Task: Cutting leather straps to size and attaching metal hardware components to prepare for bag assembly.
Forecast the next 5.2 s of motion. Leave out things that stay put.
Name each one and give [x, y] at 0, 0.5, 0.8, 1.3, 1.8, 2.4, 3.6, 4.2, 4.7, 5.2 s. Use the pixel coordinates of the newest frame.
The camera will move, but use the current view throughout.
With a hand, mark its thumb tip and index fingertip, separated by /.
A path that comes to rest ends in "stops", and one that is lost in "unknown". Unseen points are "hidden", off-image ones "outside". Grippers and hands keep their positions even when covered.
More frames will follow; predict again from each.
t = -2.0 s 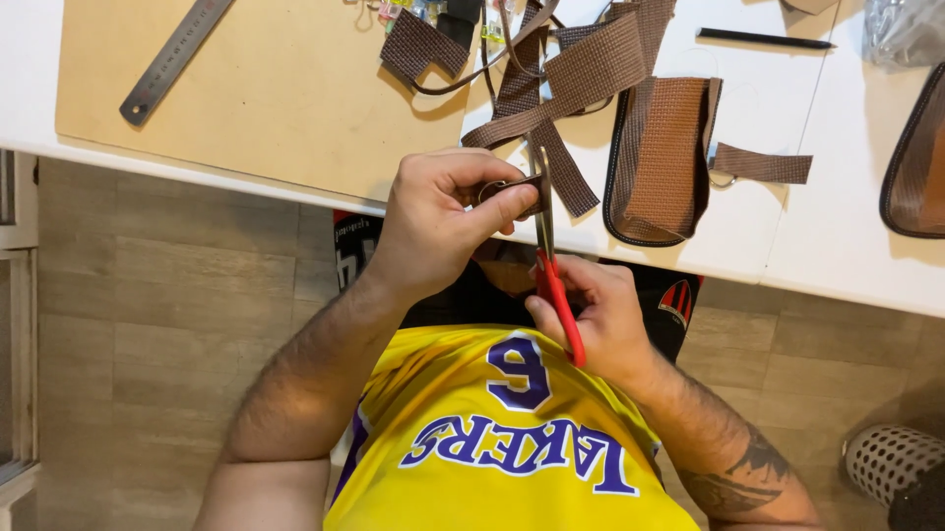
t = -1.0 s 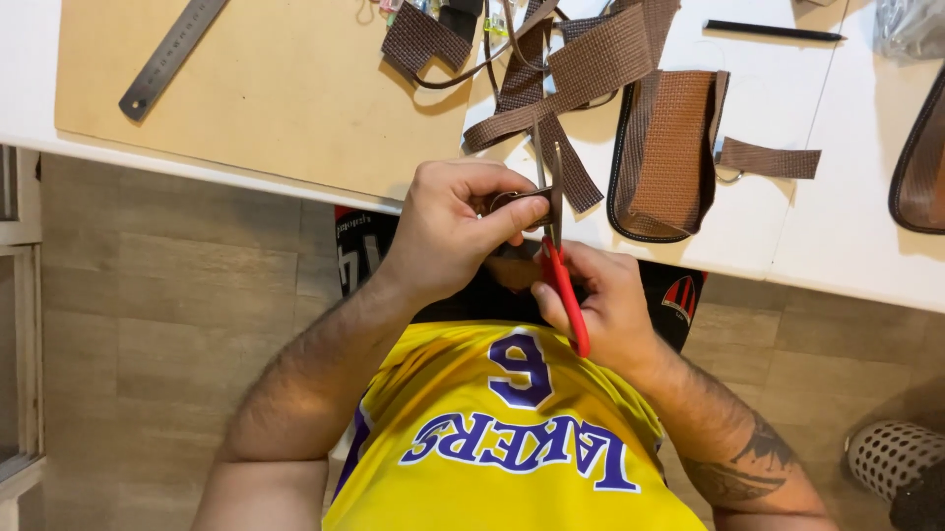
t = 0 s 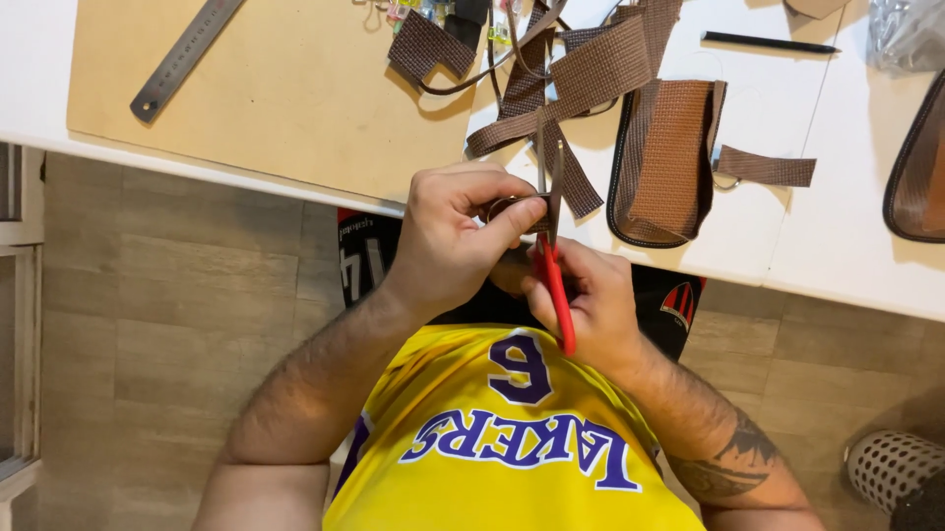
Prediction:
red-handled scissors: [546, 248] [543, 251] [546, 257] [559, 252] outside [880, 181] stops
short brown leather strap tab: [532, 209] [527, 216] [530, 213] [523, 185] [504, 159] [510, 168] [487, 201] [401, 140] [407, 139] [399, 137]
metal D-ring: [496, 209] [492, 216] [495, 212] [488, 180] [468, 149] [477, 163] hidden hidden [387, 132] [378, 132]
longer brown leather strap piece: [574, 181] [574, 181] [574, 181] [574, 181] [574, 181] [574, 181] [574, 181] [553, 153] [554, 154] [553, 194]
left hand: [542, 193]/[544, 205] [539, 199]/[541, 211] [543, 195]/[540, 211] [535, 172]/[540, 184] [508, 145]/[510, 144] [516, 160]/[518, 158] [476, 183]/[478, 181] [400, 123]/[397, 117] [393, 111]/[385, 92] [518, 215]/[501, 161]
right hand: [526, 276]/[531, 255] [521, 283]/[528, 262] [526, 285]/[531, 267] [534, 276]/[542, 262] [857, 197]/[942, 167] [824, 203]/[865, 185] [500, 212]/[498, 205] [562, 186]/[579, 162] [571, 180]/[580, 167] [580, 199]/[577, 197]

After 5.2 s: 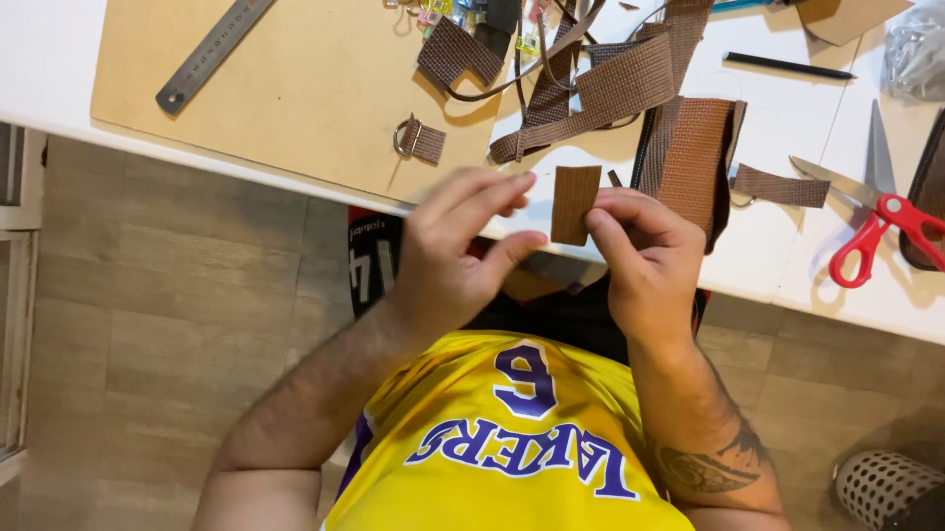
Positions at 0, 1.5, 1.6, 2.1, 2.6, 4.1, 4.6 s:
short brown leather strap tab: [427, 143] [428, 135] [433, 136] [418, 116] [473, 146] [536, 187] [546, 213]
metal D-ring: [406, 137] hidden [421, 126] hidden hidden [442, 144] [442, 144]
longer brown leather strap piece: [574, 205] hidden hidden hidden [537, 173] [561, 202] [574, 226]
left hand: [540, 225]/[526, 171] [409, 126]/[402, 125] [417, 125]/[408, 126] [397, 103]/[388, 104] [465, 150]/[448, 127] [520, 205]/[515, 161] [535, 223]/[526, 166]
right hand: [597, 211]/[593, 209] [472, 235]/[488, 234] [451, 217]/[467, 212] [443, 198]/[458, 198] [571, 179]/[580, 169] [574, 206]/[602, 200] [575, 229]/[578, 239]

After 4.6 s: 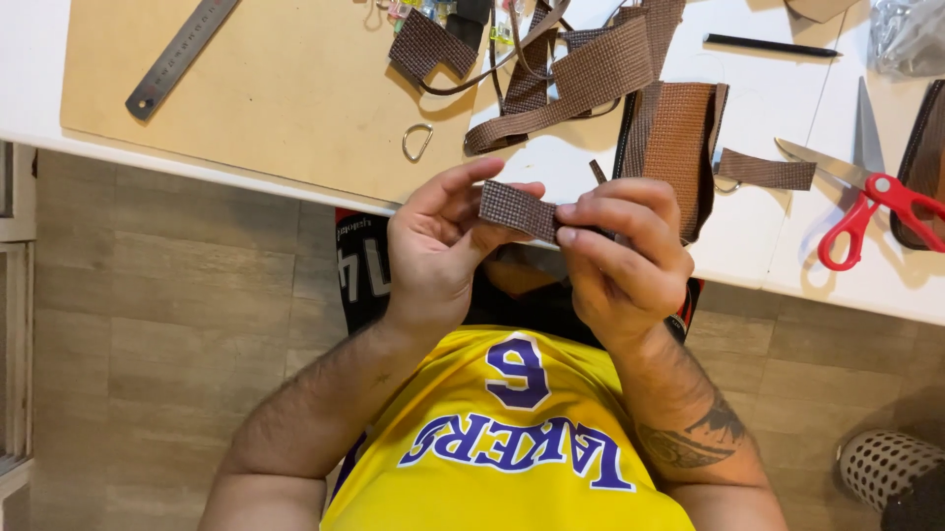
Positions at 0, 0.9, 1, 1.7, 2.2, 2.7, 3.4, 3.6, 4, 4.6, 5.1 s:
red-handled scissors: [877, 189] [877, 189] [877, 189] [877, 189] [877, 189] [877, 189] [877, 189] [879, 197] [878, 202] [747, 255] [566, 245]
short brown leather strap tab: [517, 209] [523, 223] [522, 224] [524, 221] [525, 222] [522, 222] [522, 200] [522, 195] [513, 198] [514, 169] [494, 163]
longer brown leather strap piece: [549, 221] [548, 226] [548, 227] [549, 223] [549, 224] [546, 224] [563, 202] [564, 196] [558, 198] [555, 163] [530, 149]
left hand: [512, 219]/[501, 161] [513, 227]/[507, 177] [514, 229]/[509, 183] [508, 226]/[502, 179] [508, 226]/[496, 167] [507, 227]/[500, 176] [542, 197]/[539, 186] [543, 194]/[539, 181] [539, 195]/[532, 185] [539, 164]/[531, 155] [523, 155]/[516, 146]
right hand: [551, 224]/[555, 234] [535, 237]/[572, 191] [538, 237]/[571, 194] [563, 218]/[589, 176] [566, 217]/[592, 174] [559, 219]/[584, 176] [848, 212]/[924, 172] [840, 239]/[904, 186] [856, 262]/[886, 216] [699, 318]/[709, 250] [532, 295]/[531, 248]

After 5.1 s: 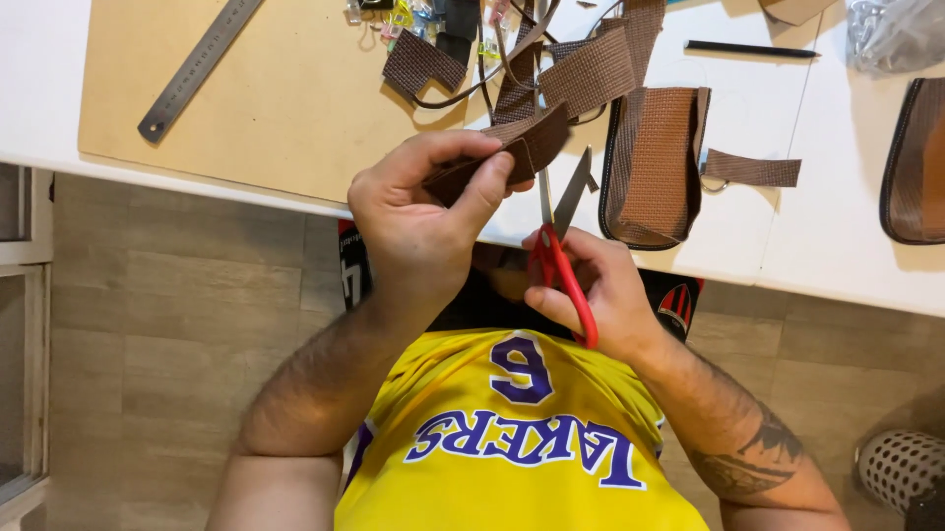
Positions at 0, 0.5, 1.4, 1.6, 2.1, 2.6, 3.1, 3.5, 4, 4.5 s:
red-handled scissors: [552, 242] [550, 235] [546, 253] [545, 258] [542, 249] [569, 206] [866, 141] [849, 145] stops
short brown leather strap tab: [480, 167] [496, 182] [494, 187] [496, 188] [492, 185] [480, 133] [340, 122] [478, 203] [596, 199] [706, 271]
longer brown leather strap piece: [514, 152] [530, 173] [524, 180] [524, 181] [517, 182] [497, 133] [348, 118] [486, 201] [439, 161] [318, 104]
left hand: [507, 158]/[500, 150] [527, 169]/[522, 163] [529, 178]/[523, 167] [527, 179]/[522, 169] [527, 178]/[521, 167] [516, 124]/[507, 110] [353, 101]/[345, 93] [471, 208]/[470, 181] [406, 159]/[441, 149] [427, 172]/[425, 137]
right hand: [526, 294]/[525, 250] [523, 277]/[527, 247] [529, 286]/[530, 277] [531, 292]/[530, 283] [531, 278]/[530, 272] [543, 239]/[549, 232] [846, 198]/[896, 153] [643, 227]/[661, 198] [607, 207]/[613, 203] [713, 278]/[733, 283]

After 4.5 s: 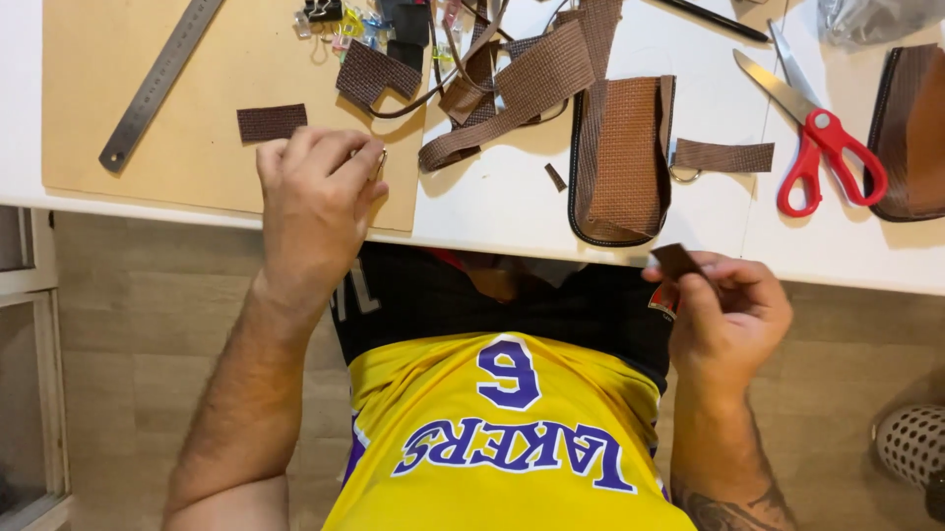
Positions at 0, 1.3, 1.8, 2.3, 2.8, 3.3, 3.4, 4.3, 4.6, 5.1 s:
short brown leather strap tab: [679, 265] [513, 226] [513, 235] [501, 221] [514, 219] [500, 233] [507, 231] [519, 239] [528, 240] [567, 274]
metal D-ring: [380, 162] [488, 211] [497, 219] [510, 222] [498, 216] [494, 216] [501, 216] [503, 230] [499, 238] [541, 277]
left hand: [390, 185]/[383, 151] [481, 217]/[487, 212] [495, 239]/[506, 226] [504, 262]/[519, 246] [486, 214]/[490, 212] [495, 225]/[498, 218] [498, 228]/[506, 217] [496, 228]/[507, 218] [520, 238]/[521, 232] [560, 281]/[560, 263]
right hand: [687, 272]/[708, 276] [512, 223]/[527, 228] [508, 224]/[511, 231] [517, 219]/[523, 219] [519, 225]/[531, 212] [513, 231]/[520, 217] [506, 238]/[526, 210] [519, 241]/[532, 234] [531, 244]/[544, 231] [572, 271]/[578, 263]

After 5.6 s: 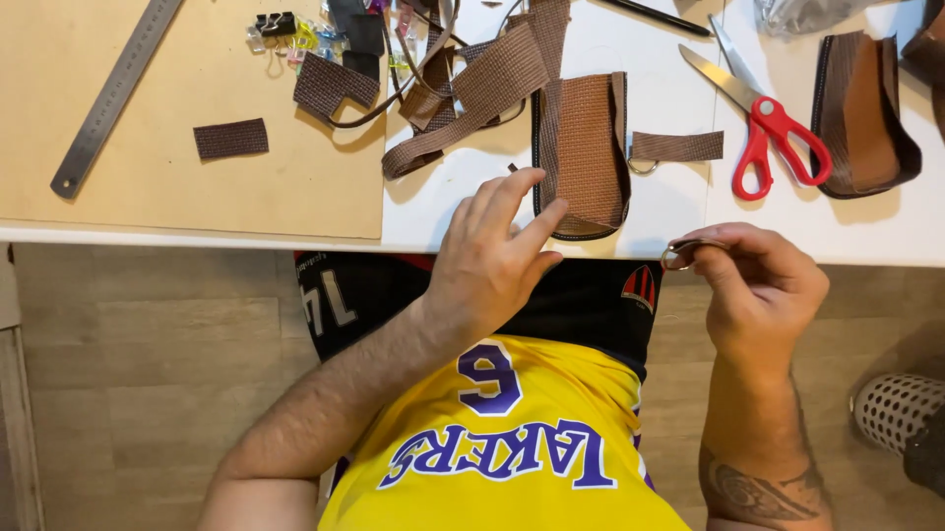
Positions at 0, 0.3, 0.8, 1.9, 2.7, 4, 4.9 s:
short brown leather strap tab: [700, 246] [662, 236] [645, 203] [587, 220] [595, 141] [574, 146] [547, 180]
metal D-ring: [673, 258] [638, 241] [622, 202] [571, 214] [603, 136] [584, 135] [552, 169]
brown leather bag side panel: [582, 155] [582, 155] [582, 155] [582, 155] [566, 184] [556, 176] [500, 198]
left hand: [557, 250]/[561, 203] [588, 182]/[547, 128] [596, 196]/[597, 152] [587, 226]/[582, 210] [567, 112]/[576, 92] [547, 144]/[543, 101] [539, 199]/[567, 74]
right hand: [699, 243]/[706, 238] [666, 230]/[668, 228] [650, 203]/[660, 198] [579, 230]/[589, 219] [601, 154]/[607, 147] [592, 142]/[603, 137] [562, 184]/[570, 177]

